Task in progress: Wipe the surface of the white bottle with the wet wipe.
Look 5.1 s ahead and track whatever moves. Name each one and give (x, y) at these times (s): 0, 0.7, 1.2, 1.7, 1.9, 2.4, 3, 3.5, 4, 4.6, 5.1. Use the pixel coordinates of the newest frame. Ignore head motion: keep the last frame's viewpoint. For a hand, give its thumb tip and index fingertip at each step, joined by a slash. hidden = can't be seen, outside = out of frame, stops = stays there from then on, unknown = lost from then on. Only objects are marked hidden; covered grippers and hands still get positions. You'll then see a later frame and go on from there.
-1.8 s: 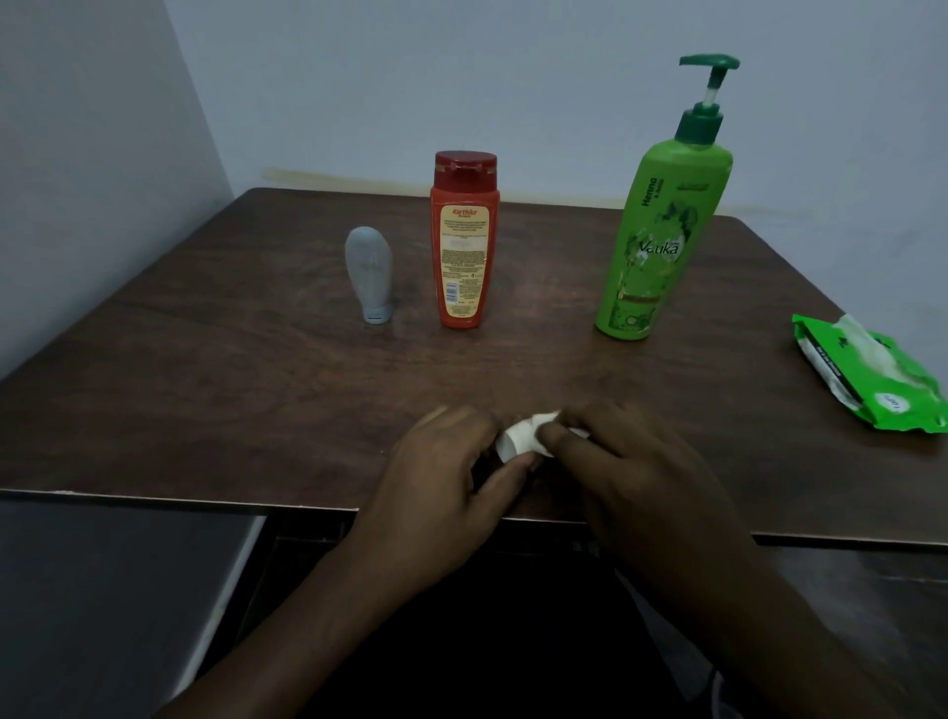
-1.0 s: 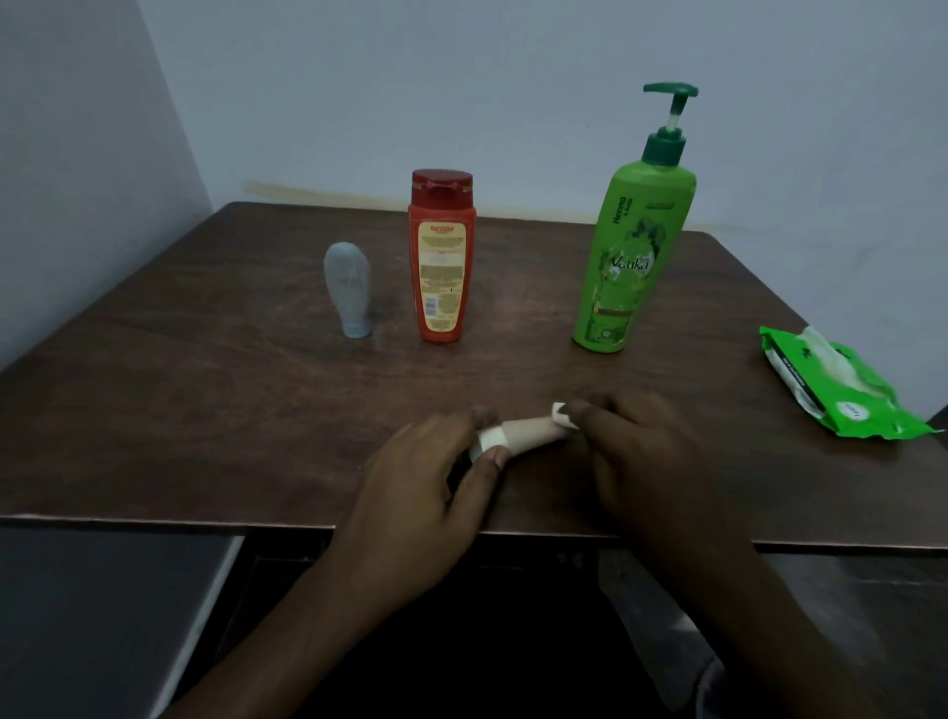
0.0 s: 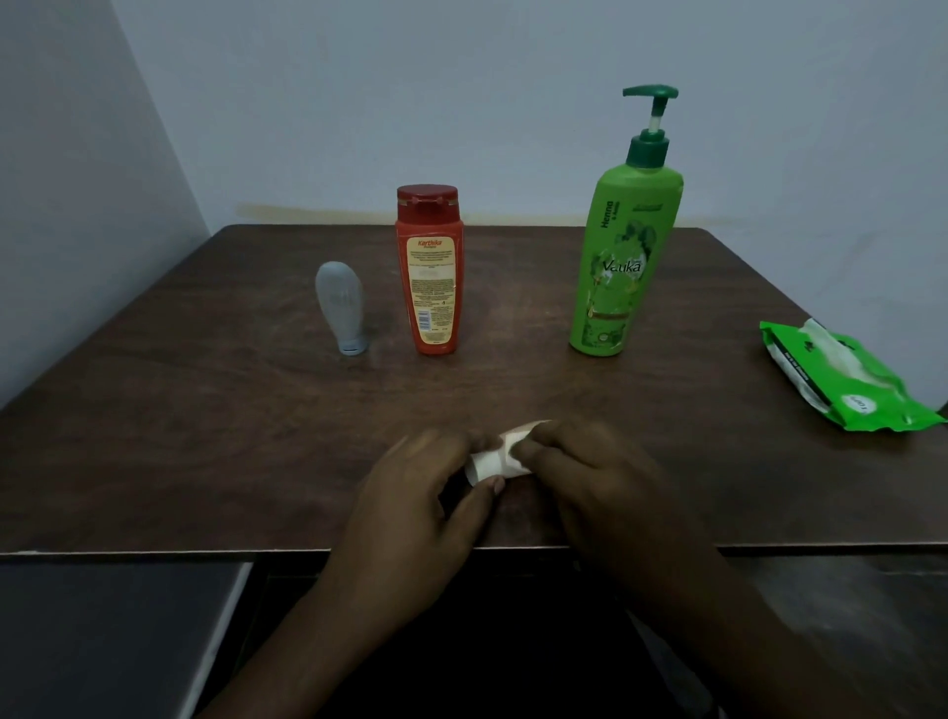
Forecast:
small cream-white bottle: (512, 451) (520, 447) (512, 456) (520, 445) (516, 454) (520, 453) (520, 444) (530, 443) (516, 452) (509, 445) (512, 444)
white wet wipe: (515, 446) (545, 416) (533, 430) (483, 453) (545, 414) (553, 417) (500, 452) (501, 444) (529, 435) (499, 450) (502, 466)
left hand: (497, 481)/(497, 447) (483, 446)/(467, 481) (511, 488)/(469, 478) (494, 494)/(459, 445) (500, 494)/(453, 439) (497, 494)/(475, 456) (495, 494)/(484, 467) (493, 498)/(485, 474) (496, 488)/(484, 455) (500, 476)/(481, 466) (493, 470)/(480, 463)
right hand: (550, 474)/(525, 446) (584, 427)/(549, 398) (561, 454)/(535, 429) (510, 490)/(493, 455) (571, 439)/(551, 404) (574, 444)/(555, 411) (534, 480)/(516, 446) (520, 479)/(508, 449) (546, 483)/(525, 450) (537, 480)/(516, 448) (533, 482)/(515, 452)

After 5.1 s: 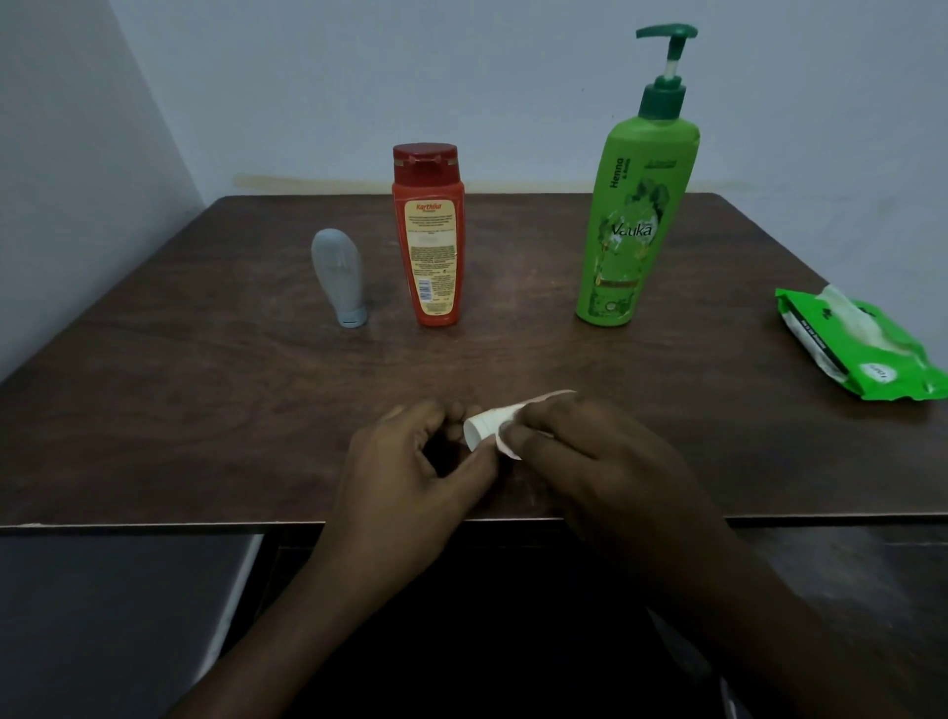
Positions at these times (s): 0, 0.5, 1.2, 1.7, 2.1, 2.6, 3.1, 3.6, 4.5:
small cream-white bottle: (515, 415) (518, 415) (546, 446) (515, 401) (538, 422) (501, 361) (507, 340) (525, 355) (435, 362)
white wet wipe: (505, 437) (505, 441) (537, 369) (571, 355) (511, 369) (595, 366) (496, 396) (588, 307) (485, 386)
left hand: (496, 441)/(482, 435) (500, 446)/(486, 428) (479, 446)/(499, 392) (448, 418)/(452, 362) (467, 430)/(474, 375) (448, 401)/(431, 348) (473, 414)/(450, 375) (491, 432)/(463, 388) (468, 399)/(468, 352)
right hand: (538, 453)/(518, 423) (543, 459)/(520, 427) (556, 366)/(525, 348) (579, 362)/(559, 351) (538, 372)/(505, 364) (608, 356)/(582, 335) (517, 418)/(496, 373) (607, 342)/(603, 296) (535, 387)/(495, 356)

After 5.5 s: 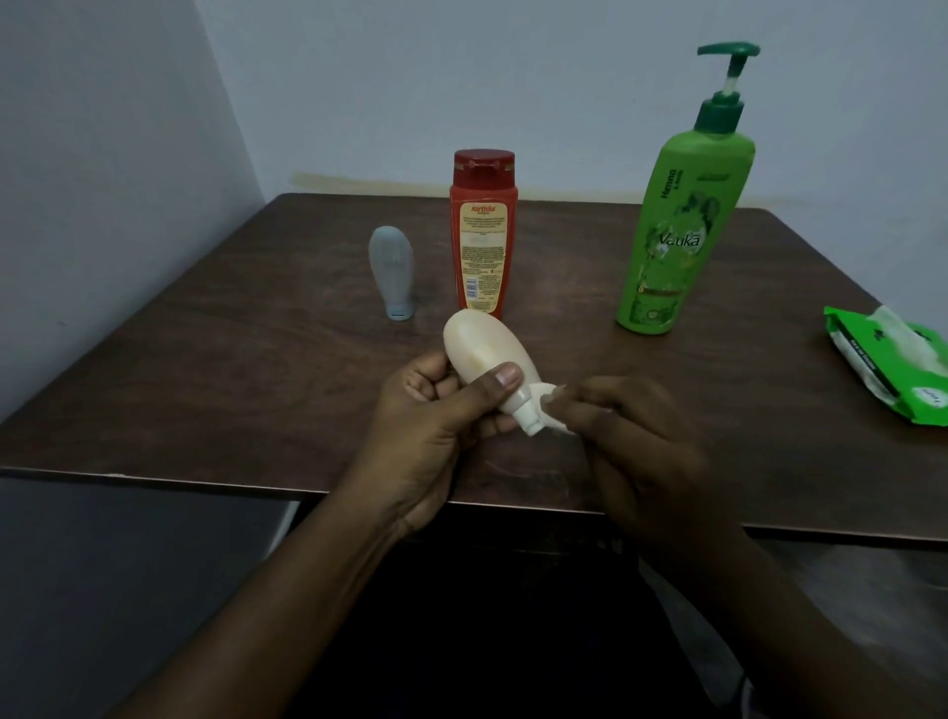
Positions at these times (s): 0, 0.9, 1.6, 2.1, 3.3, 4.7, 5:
small cream-white bottle: (492, 363) (495, 379) (491, 375) (500, 370) (486, 364) (482, 308) (572, 282)
white wet wipe: (550, 406) (561, 397) (564, 414) (586, 391) (536, 380) (608, 403) (638, 399)
left hand: (506, 377)/(501, 355) (504, 387)/(496, 338) (492, 379)/(497, 337) (486, 376)/(496, 344) (475, 364)/(493, 353) (492, 320)/(454, 287) (571, 286)/(564, 242)
right hand: (588, 417)/(559, 397) (597, 409)/(568, 384) (593, 409)/(563, 387) (606, 396)/(579, 369) (553, 410)/(544, 374) (615, 407)/(607, 372) (643, 400)/(642, 370)

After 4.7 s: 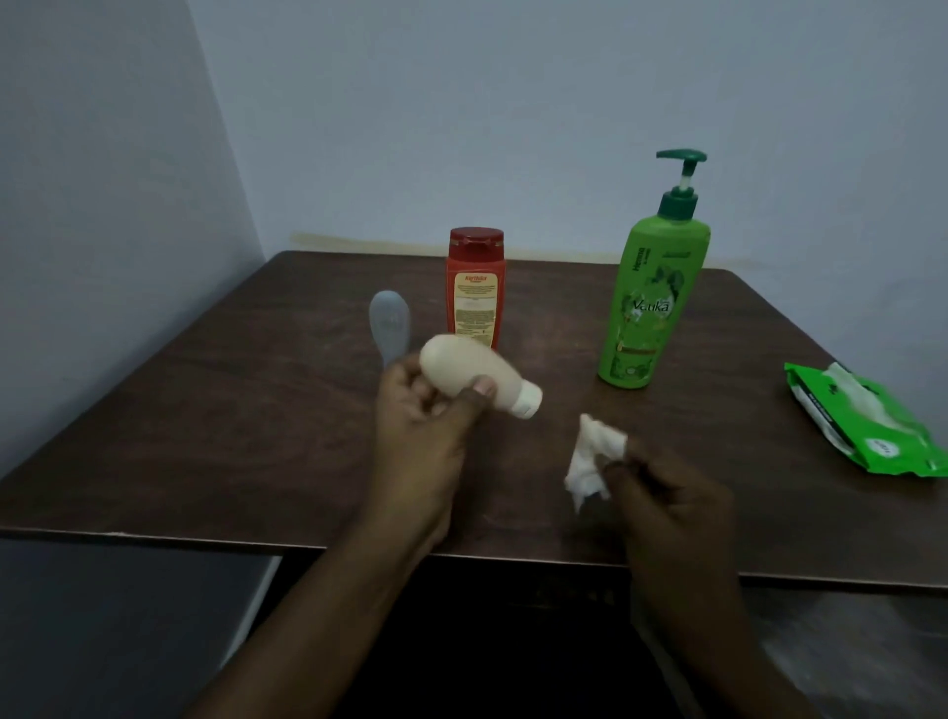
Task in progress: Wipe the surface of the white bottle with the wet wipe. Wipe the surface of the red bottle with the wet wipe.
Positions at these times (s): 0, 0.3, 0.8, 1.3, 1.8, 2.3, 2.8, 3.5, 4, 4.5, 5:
small cream-white bottle: (477, 372) (556, 344) (552, 333) stops
red shampoo bottle: (474, 297) (474, 297) (474, 297) (474, 297) (474, 297) (475, 313) (471, 410) (494, 468) (505, 465) (482, 471) (482, 471)
white wet wipe: (592, 458) (619, 453) (611, 453) (613, 454) (616, 451) (613, 451) (620, 445) (506, 437) (582, 429) (471, 438) (473, 438)
left hand: (486, 382)/(450, 351) (556, 348)/(549, 308) (550, 343)/(542, 317) (553, 354)/(531, 311) (530, 354)/(530, 334) (479, 251)/(478, 228) (396, 395)/(403, 375) (423, 501)/(426, 454) stops
right hand: (599, 462)/(591, 430) (624, 455)/(622, 427) (617, 455)/(618, 424) (620, 455)/(621, 426) (623, 449)/(624, 424) (620, 451)/(618, 425) (628, 446)/(628, 421) (529, 478)/(509, 432) (606, 460)/(587, 424) (518, 468)/(487, 430) (504, 466)/(477, 430)

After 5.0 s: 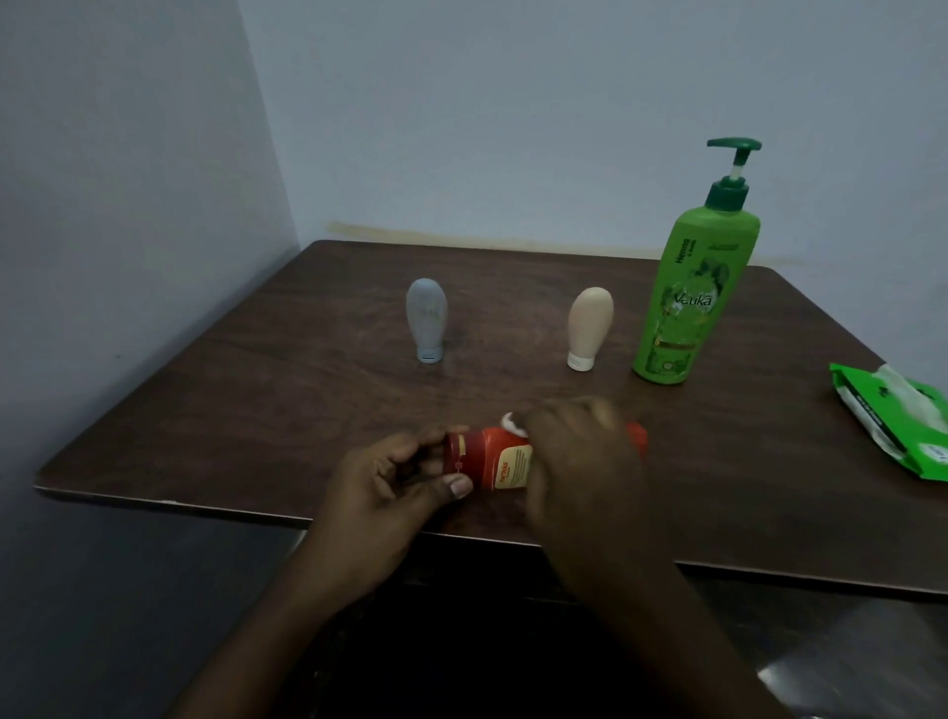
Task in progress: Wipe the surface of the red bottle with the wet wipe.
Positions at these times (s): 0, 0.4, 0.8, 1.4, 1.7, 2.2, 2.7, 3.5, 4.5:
red shampoo bottle: (517, 458) (538, 449) (509, 455) (540, 436) (535, 439) (533, 442) (534, 440) (534, 441) (529, 447)
white wet wipe: (512, 424) (598, 413) (492, 418) (486, 463) (482, 423) (476, 414) (478, 428) (469, 416) (608, 409)
left hand: (459, 487)/(462, 440) (459, 477)/(459, 432) (458, 477)/(458, 413) (454, 477)/(457, 414) (451, 472)/(456, 416) (451, 472)/(456, 418) (451, 470)/(456, 414) (448, 466)/(455, 419) (450, 459)/(451, 418)
right hand: (543, 452)/(516, 417) (629, 450)/(599, 410) (527, 455)/(498, 410) (507, 489)/(492, 451) (506, 466)/(486, 424) (501, 445)/(479, 409) (497, 464)/(479, 428) (483, 455)/(473, 429) (624, 435)/(606, 407)

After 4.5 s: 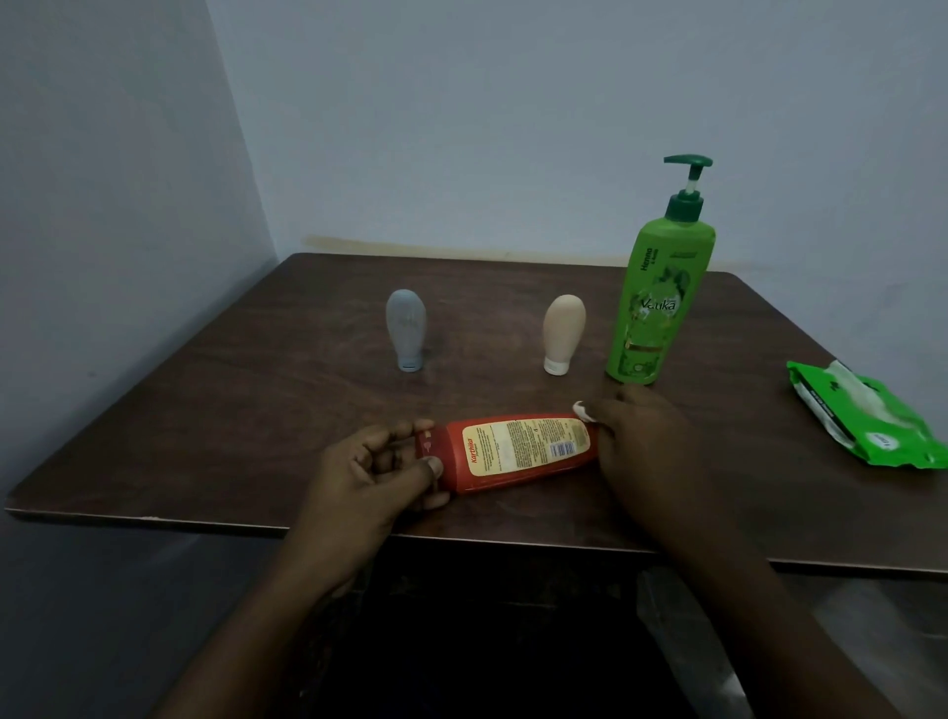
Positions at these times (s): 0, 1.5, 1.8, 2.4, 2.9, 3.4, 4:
white wet wipe: (584, 411) (578, 446) (489, 479) (461, 456) (469, 446) (523, 416) (523, 419)
right hand: (599, 434)/(581, 409) (589, 476)/(577, 441) (512, 505)/(496, 470) (495, 497)/(476, 456) (492, 486)/(472, 449) (524, 476)/(518, 435) (517, 483)/(512, 448)

